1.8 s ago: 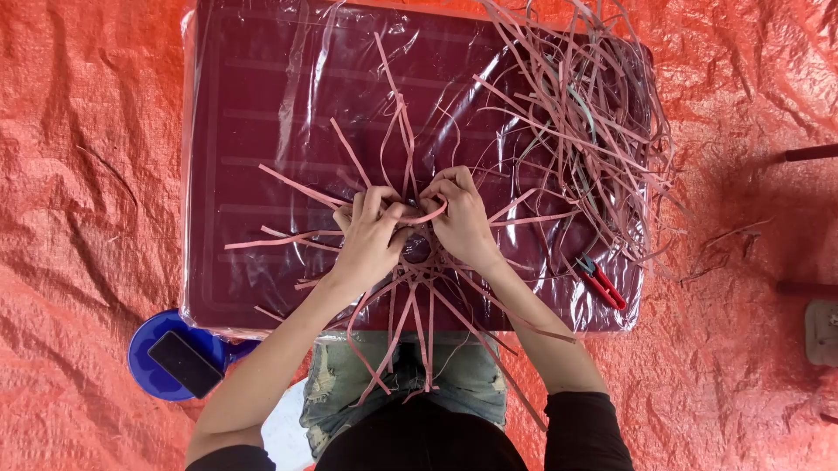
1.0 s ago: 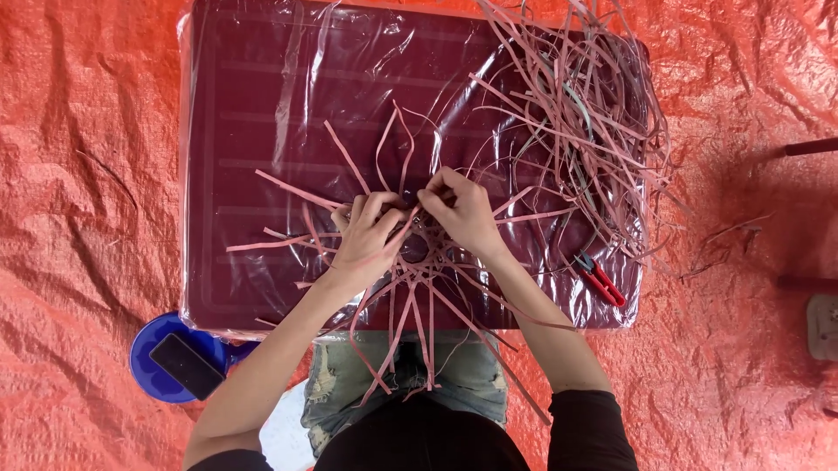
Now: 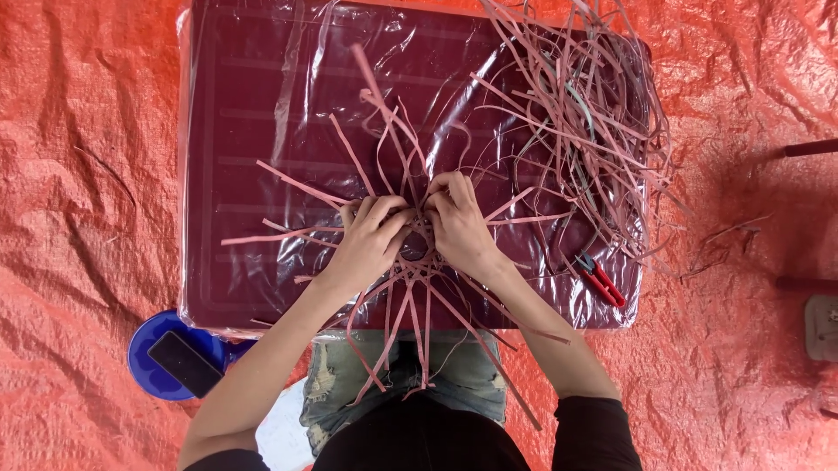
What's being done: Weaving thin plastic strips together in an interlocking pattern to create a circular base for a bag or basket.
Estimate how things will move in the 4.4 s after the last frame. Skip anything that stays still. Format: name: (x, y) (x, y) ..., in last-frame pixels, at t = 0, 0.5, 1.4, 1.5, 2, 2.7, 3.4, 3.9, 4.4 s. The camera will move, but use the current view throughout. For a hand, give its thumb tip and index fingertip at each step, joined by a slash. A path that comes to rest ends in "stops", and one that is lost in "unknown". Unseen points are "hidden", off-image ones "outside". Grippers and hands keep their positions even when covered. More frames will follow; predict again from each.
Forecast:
right hand: (432, 210)/(433, 213) (438, 205)/(436, 189) (443, 224)/(442, 218) (443, 221)/(444, 212) (437, 215)/(439, 215) (440, 208)/(436, 209) (437, 211)/(437, 213) stops

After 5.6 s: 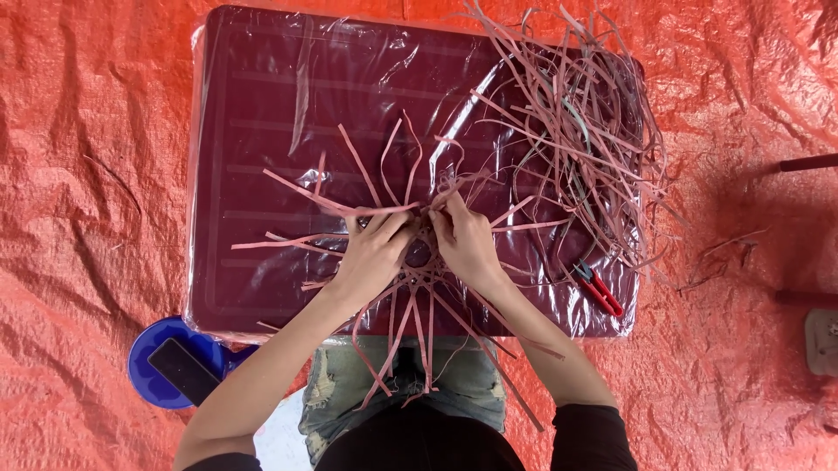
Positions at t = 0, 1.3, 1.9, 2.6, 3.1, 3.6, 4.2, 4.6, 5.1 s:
left hand: (412, 233)/(413, 234) (411, 237)/(416, 228) (413, 235)/(409, 217) (384, 238)/(384, 228) (383, 239)/(380, 223) (382, 241)/(380, 220) (389, 231)/(363, 181) (397, 214)/(394, 207) (391, 239)/(385, 246)
right hand: (436, 216)/(435, 210) (429, 211)/(423, 204) (426, 223)/(423, 218) (407, 225)/(406, 224) (416, 222)/(406, 222) (406, 223)/(402, 223) (401, 228)/(398, 223) (403, 216)/(397, 212) (399, 220)/(387, 217)

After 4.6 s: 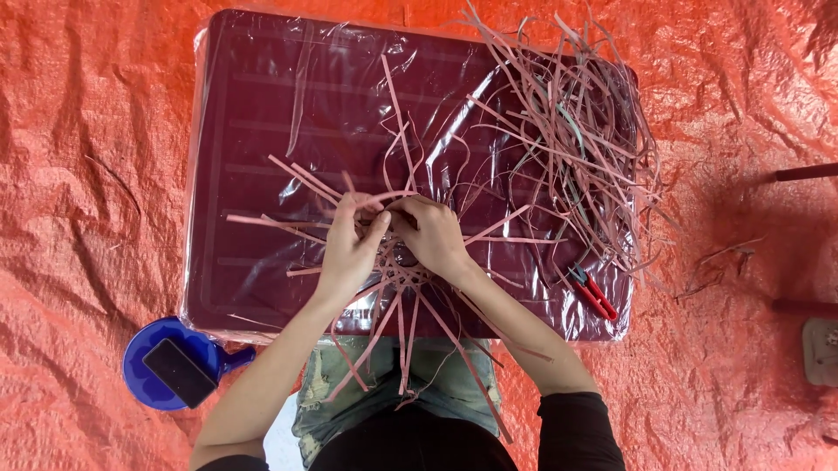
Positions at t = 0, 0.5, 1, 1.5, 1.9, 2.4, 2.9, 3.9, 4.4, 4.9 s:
left hand: (385, 213)/(383, 206) (380, 238)/(373, 244) (378, 236)/(372, 216) (375, 235)/(381, 237) (373, 226)/(385, 224) (373, 222)/(373, 198) (379, 219)/(382, 207) (369, 235)/(366, 197) (390, 258)/(373, 232) (388, 261)/(376, 234)

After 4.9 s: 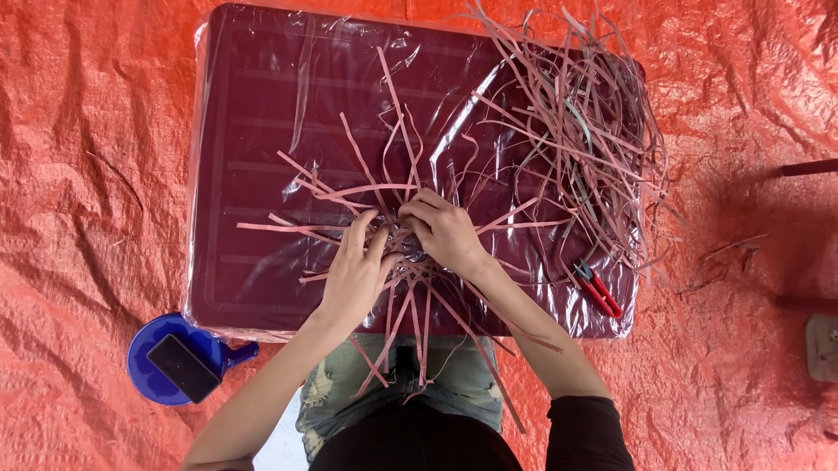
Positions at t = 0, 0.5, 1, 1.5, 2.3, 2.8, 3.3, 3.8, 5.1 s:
left hand: (399, 258)/(386, 231) (397, 256)/(385, 226) (400, 255)/(387, 230) (402, 252)/(396, 227) (404, 252)/(406, 218) (410, 248)/(416, 225) (405, 231)/(406, 213) stops
right hand: (412, 216)/(400, 216) (406, 221)/(403, 214) (412, 221)/(405, 217) (458, 225)/(452, 219) (434, 214)/(425, 212) (428, 208)/(423, 197) (427, 213)/(421, 202) (417, 209)/(423, 204) (422, 216)/(419, 199)

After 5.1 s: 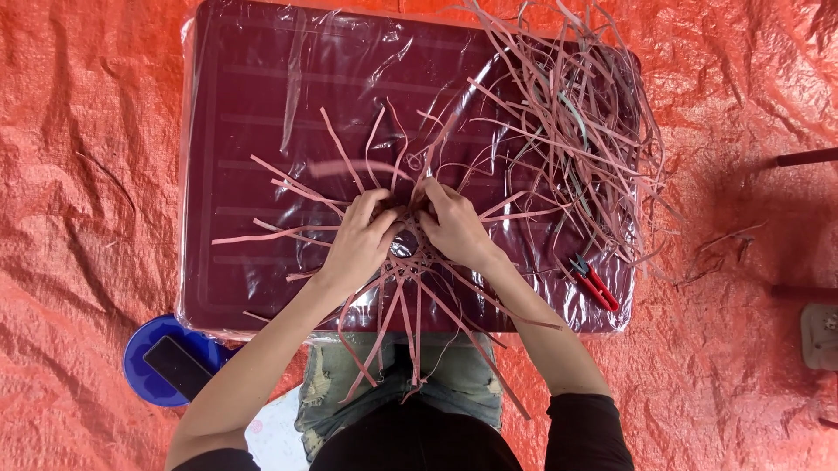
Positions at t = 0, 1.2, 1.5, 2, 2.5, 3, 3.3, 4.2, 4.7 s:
right hand: (417, 215)/(413, 197) (417, 212)/(405, 200) (417, 212)/(407, 198) (413, 210)/(407, 197) (412, 208)/(406, 196) (408, 211)/(402, 199) (414, 202)/(407, 185) stops

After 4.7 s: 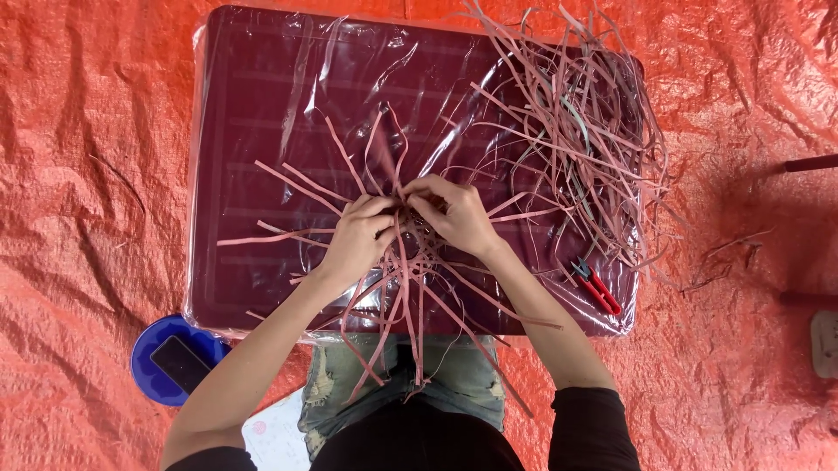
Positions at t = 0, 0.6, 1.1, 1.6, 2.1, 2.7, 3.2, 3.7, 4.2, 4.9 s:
left hand: (402, 229)/(402, 232) (399, 229)/(399, 230) (384, 231)/(394, 200) (377, 246)/(376, 227) (388, 249)/(383, 212) (389, 252)/(386, 215) (390, 250)/(388, 210) (391, 253)/(392, 213) (391, 254)/(398, 212) (389, 235)/(402, 217)
right hand: (415, 201)/(403, 193) (413, 205)/(413, 182) (456, 209)/(454, 197) (451, 238)/(447, 232) (425, 215)/(422, 210) stops

